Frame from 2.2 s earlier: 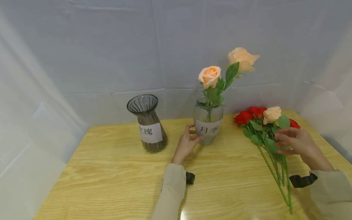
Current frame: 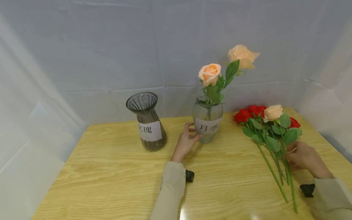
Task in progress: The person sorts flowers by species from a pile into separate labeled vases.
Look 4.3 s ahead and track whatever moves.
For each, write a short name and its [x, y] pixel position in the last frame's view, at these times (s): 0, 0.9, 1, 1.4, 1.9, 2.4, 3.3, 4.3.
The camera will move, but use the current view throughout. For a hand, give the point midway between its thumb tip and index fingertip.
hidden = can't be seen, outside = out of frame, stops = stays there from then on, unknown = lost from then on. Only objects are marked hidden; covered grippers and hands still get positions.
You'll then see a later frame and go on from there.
peach rose with leafy stem: hidden [281, 136] [282, 136] [285, 129] [290, 122] [292, 115] [287, 108] [288, 104]

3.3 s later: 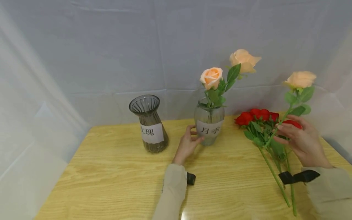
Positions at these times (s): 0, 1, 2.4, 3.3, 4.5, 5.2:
peach rose with leafy stem: [288, 111] [289, 107] [285, 97] [277, 92] [233, 83] [232, 92]
right hand: [276, 120] [267, 116] [257, 105] [249, 98] [216, 100] [230, 120]

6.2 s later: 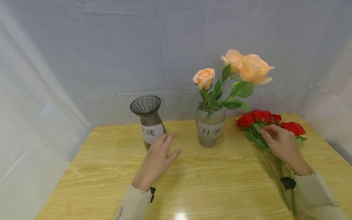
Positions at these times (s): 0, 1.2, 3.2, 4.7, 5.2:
large red rose with leafy stem: [293, 131] [293, 131] [293, 131] [276, 150] [276, 150]
left hand: [175, 141] [143, 135] [147, 138] [149, 143] [149, 143]
right hand: [253, 131] [261, 141] [286, 158] [279, 163] [278, 164]

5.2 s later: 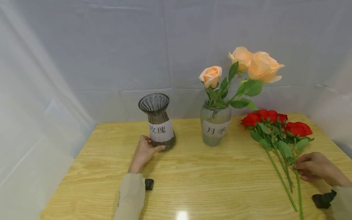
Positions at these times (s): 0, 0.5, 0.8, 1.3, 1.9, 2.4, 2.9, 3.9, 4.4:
large red rose with leafy stem: [294, 150] [294, 151] [295, 150] [292, 147] [291, 146] [298, 140] [298, 136] [284, 136] [274, 134]
right hand: [284, 164] [288, 160] [292, 159] [288, 160] [288, 157] [292, 148] [292, 142] [275, 140] [266, 136]

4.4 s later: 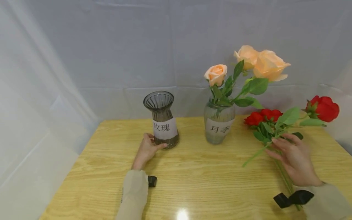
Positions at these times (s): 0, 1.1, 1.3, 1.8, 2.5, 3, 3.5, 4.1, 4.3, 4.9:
large red rose with leafy stem: [286, 129] [269, 126] [265, 125] [258, 123] [248, 120] [241, 120] [234, 119] [225, 117] [225, 115] [222, 106]
right hand: [270, 135] [250, 130] [246, 129] [236, 126] [225, 122] [217, 116] [208, 115] [202, 109] [201, 107] [191, 102]

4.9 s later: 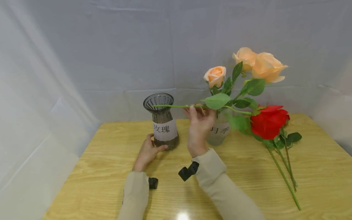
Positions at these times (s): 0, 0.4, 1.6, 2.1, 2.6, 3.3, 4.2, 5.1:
large red rose with leafy stem: [221, 107] [211, 98] [195, 85] [187, 89] [175, 94] stops
right hand: [190, 103] [182, 99] [170, 103] [173, 107] [184, 122] [216, 133] [251, 130] [277, 137]

